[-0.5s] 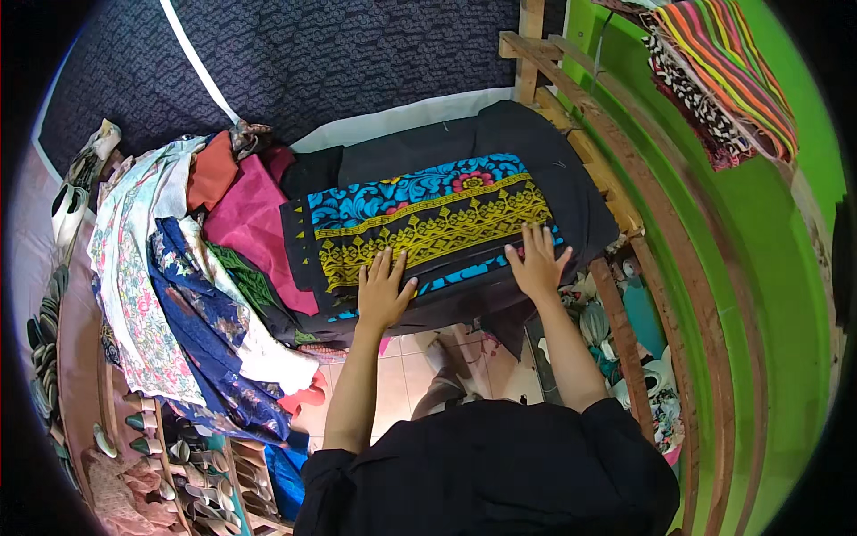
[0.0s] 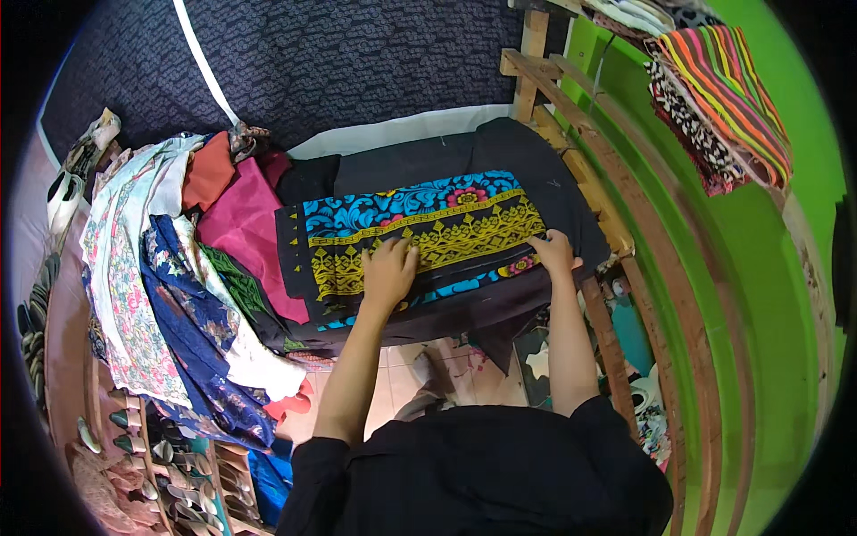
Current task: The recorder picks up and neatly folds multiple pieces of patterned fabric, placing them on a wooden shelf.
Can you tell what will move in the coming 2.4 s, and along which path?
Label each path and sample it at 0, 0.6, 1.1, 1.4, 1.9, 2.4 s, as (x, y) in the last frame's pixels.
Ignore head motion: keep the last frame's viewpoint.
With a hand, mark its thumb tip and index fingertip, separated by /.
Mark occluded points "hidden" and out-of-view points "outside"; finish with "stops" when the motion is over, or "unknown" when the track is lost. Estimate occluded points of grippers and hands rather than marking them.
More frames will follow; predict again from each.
black fabric with blue floral and yellow patterns: (412, 244) (415, 237) (378, 246) (376, 243) (374, 250) (396, 245)
left hand: (413, 256)/(406, 248) (459, 241)/(450, 217) (393, 232)/(384, 228) (426, 214)/(421, 184) (405, 225)/(381, 205) (430, 223)/(412, 207)
right hand: (529, 241)/(544, 247) (513, 207)/(510, 203) (403, 302)/(386, 272) (404, 324)/(393, 282) (439, 254)/(454, 227) (446, 247)/(441, 218)

